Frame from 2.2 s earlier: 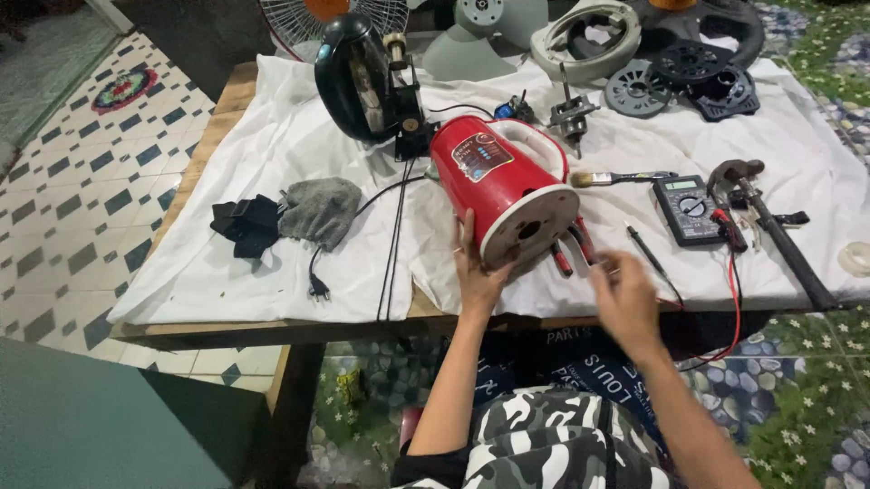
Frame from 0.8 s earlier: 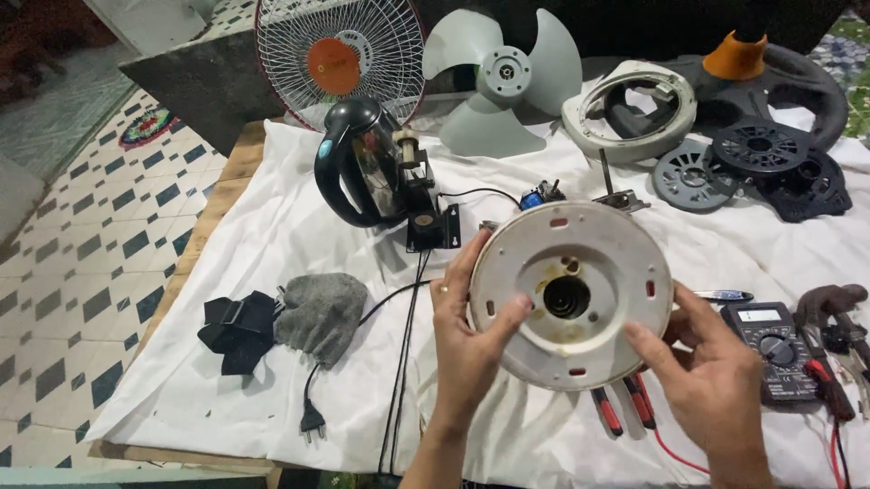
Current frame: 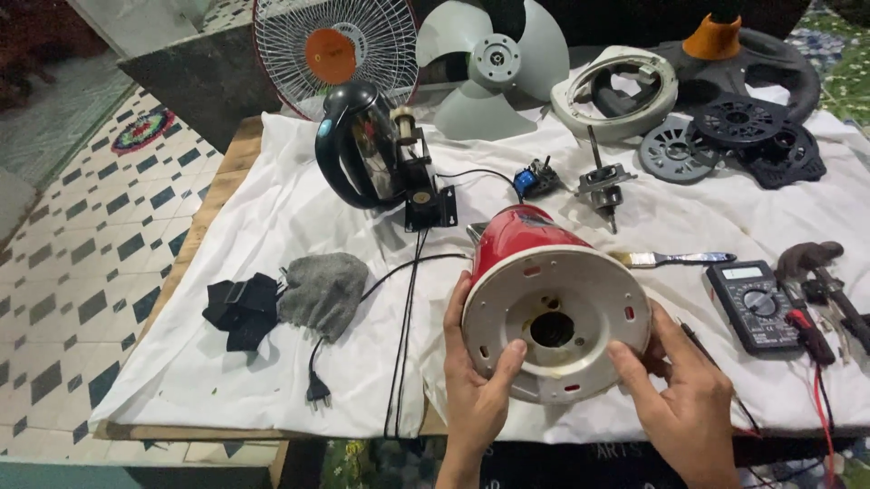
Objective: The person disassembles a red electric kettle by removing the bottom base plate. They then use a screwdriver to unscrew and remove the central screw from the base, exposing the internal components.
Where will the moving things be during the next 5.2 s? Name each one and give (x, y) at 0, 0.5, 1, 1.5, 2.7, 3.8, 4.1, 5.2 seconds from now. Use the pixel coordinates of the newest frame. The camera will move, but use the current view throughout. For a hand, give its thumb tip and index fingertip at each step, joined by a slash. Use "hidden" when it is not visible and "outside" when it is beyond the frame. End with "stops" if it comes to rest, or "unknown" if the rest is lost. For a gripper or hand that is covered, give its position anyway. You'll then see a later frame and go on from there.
red electric kettle: (540, 269) (518, 291) stops
white round kettle base plate: (555, 325) (517, 374) (512, 386) (509, 411) (507, 438) (365, 350) (360, 349) (349, 357)
left hand: (517, 336)/(466, 277) (477, 388)/(440, 348) (476, 398)/(442, 372) (467, 405)/(438, 388) (478, 435)/(437, 420) (352, 346)/(326, 342) (345, 344)/(318, 340) (317, 362)/(304, 353)
right hand: (617, 349)/(642, 298) (572, 393)/(594, 358) (567, 415)/(579, 384) (570, 428)/(577, 415) (569, 462)/(572, 454) (394, 383)/(389, 385) (383, 390)/(374, 354) (364, 351)/(352, 343)

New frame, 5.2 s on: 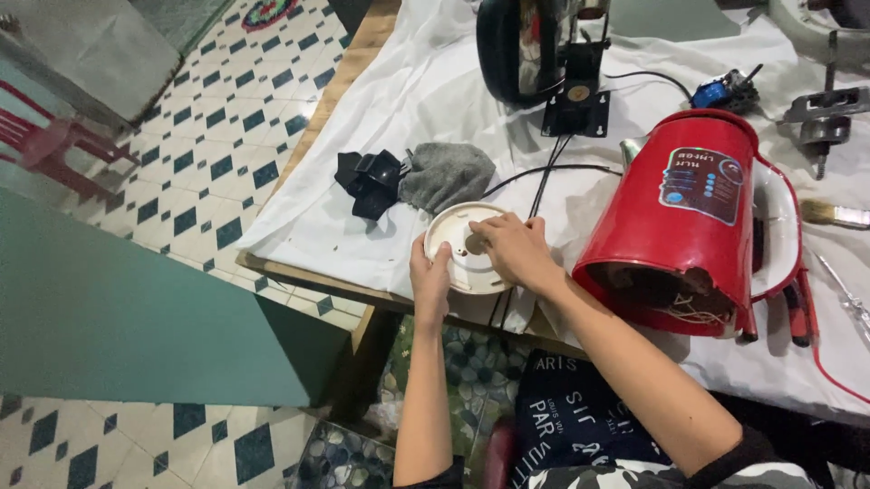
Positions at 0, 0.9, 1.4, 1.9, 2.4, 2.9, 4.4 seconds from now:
red electric kettle: (680, 224) (680, 224) (680, 224) (694, 218) stops
white round kettle base plate: (474, 247) (502, 285) (669, 377) (681, 325) (691, 349) (687, 353) (679, 379)
left hand: (450, 242)/(434, 231) (453, 276)/(441, 255) (564, 297)/(546, 261) (602, 299)/(592, 257) (627, 330)/(624, 304) (613, 317)/(611, 292) (604, 319)/(599, 298)
right hand: (487, 247)/(475, 236) (569, 331)/(550, 308) (736, 410)/(729, 390) (730, 363)/(745, 353) (736, 385)/(771, 374) (746, 389)/(784, 377) (797, 438)/(794, 417)

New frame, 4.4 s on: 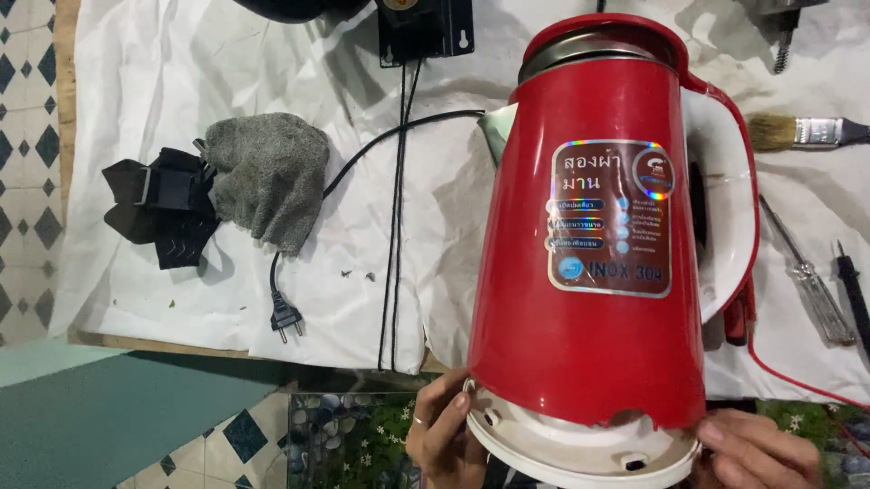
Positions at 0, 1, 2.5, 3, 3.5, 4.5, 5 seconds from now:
red electric kettle: (595, 231) (600, 234) (596, 245) (597, 240) (664, 206) (664, 205) (656, 229)
white round kettle base plate: (582, 446) (511, 449) (579, 439) (582, 417) (671, 347) (681, 306) (658, 340)
left hand: (480, 406)/(464, 397) (484, 400)/(467, 378) (498, 399)/(458, 373) (501, 384)/(457, 336) (527, 386)/(515, 342) (504, 395)/(460, 289) (501, 398)/(461, 306)
right hand: (716, 456)/(716, 423) (726, 431)/(734, 400) (689, 432)/(706, 404) (687, 407)/(717, 384) (768, 395)/(815, 329) outside (826, 416)/outside

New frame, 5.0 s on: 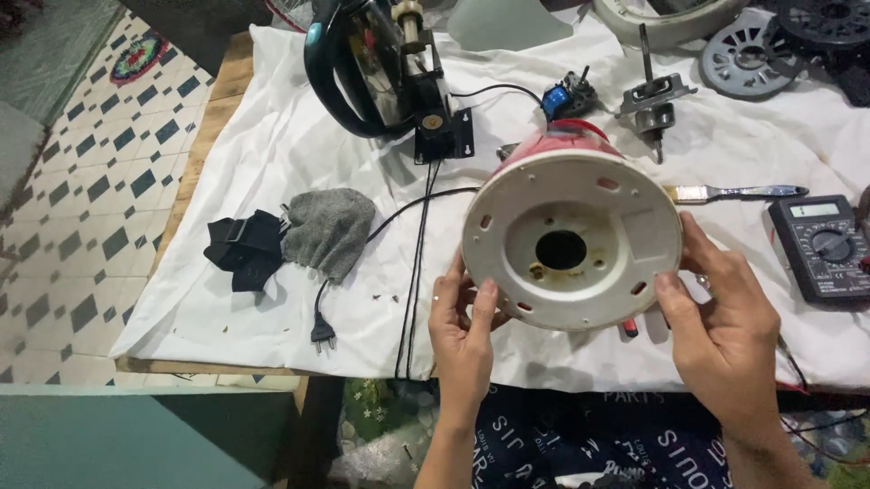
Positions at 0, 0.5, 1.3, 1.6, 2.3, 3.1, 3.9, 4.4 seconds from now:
white round kettle base plate: (570, 240) (573, 257) (583, 260) (588, 267) (594, 278) (576, 289) (570, 299) (570, 299)
left hand: (488, 284)/(465, 241) (483, 288)/(462, 248) (486, 291)/(474, 262) (505, 288)/(485, 254) (505, 296)/(505, 285) (500, 297)/(502, 286) (494, 302)/(496, 285) (497, 303)/(496, 275)
right hand: (668, 282)/(686, 220) (676, 280)/(691, 243) (689, 274)/(705, 244) (692, 281)/(704, 246) (696, 281)/(696, 260) (665, 292)/(661, 278) (640, 311)/(650, 289) (640, 311)/(653, 286)

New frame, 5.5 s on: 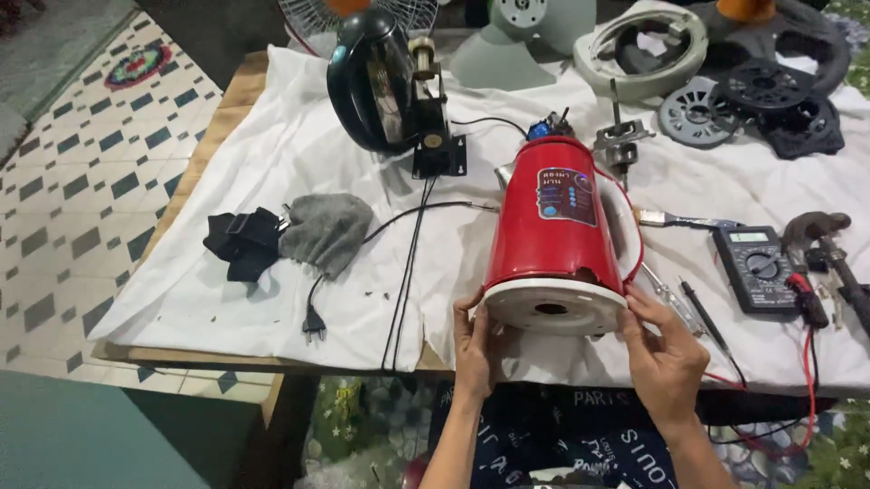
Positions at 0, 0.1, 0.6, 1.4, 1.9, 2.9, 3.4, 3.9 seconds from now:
white round kettle base plate: (553, 307) (553, 306) (574, 302) (573, 309) (567, 309) (568, 301) (568, 297) (558, 297)
left hand: (480, 309)/(485, 303) (480, 309)/(485, 304) (492, 313)/(498, 307) (501, 323)/(498, 311) (498, 321)/(497, 311) (507, 314)/(485, 276) (513, 314)/(498, 275) (501, 313)/(482, 275)
right hand: (623, 315)/(627, 302) (622, 314)/(627, 304) (648, 312)/(655, 292) (650, 317)/(658, 298) (639, 312)/(646, 293) (626, 304)/(633, 265) (616, 300)/(631, 267) (625, 305)/(628, 289)

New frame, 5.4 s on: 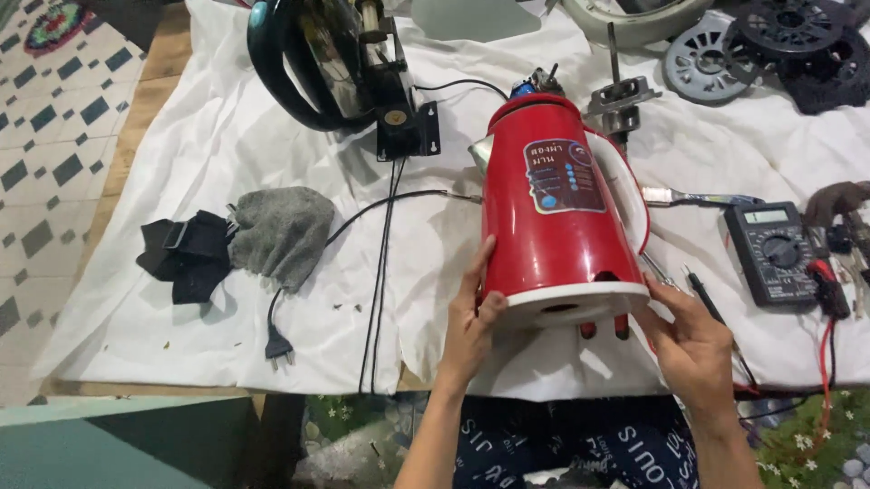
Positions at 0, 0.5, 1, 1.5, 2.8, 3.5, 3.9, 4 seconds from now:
red electric kettle: (552, 206) (572, 164) (584, 199) (592, 206) (589, 222) (586, 211) (566, 201) (556, 193)
white round kettle base plate: (564, 306) (595, 251) (598, 248) (604, 254) (598, 294) (592, 278) (559, 267) (542, 254)
left hand: (499, 293)/(493, 240) (519, 241)/(500, 175) (510, 226)/(507, 173) (520, 231)/(512, 179) (549, 307)/(509, 223) (547, 291)/(507, 207) (506, 281)/(483, 220) (488, 269)/(478, 228)
right hand: (637, 315)/(647, 280) (700, 265)/(714, 224) (715, 249)/(724, 205) (714, 260)/(727, 216) (690, 293)/(705, 249) (668, 284)/(696, 231) (709, 302)/(740, 250) (709, 303)/(736, 257)

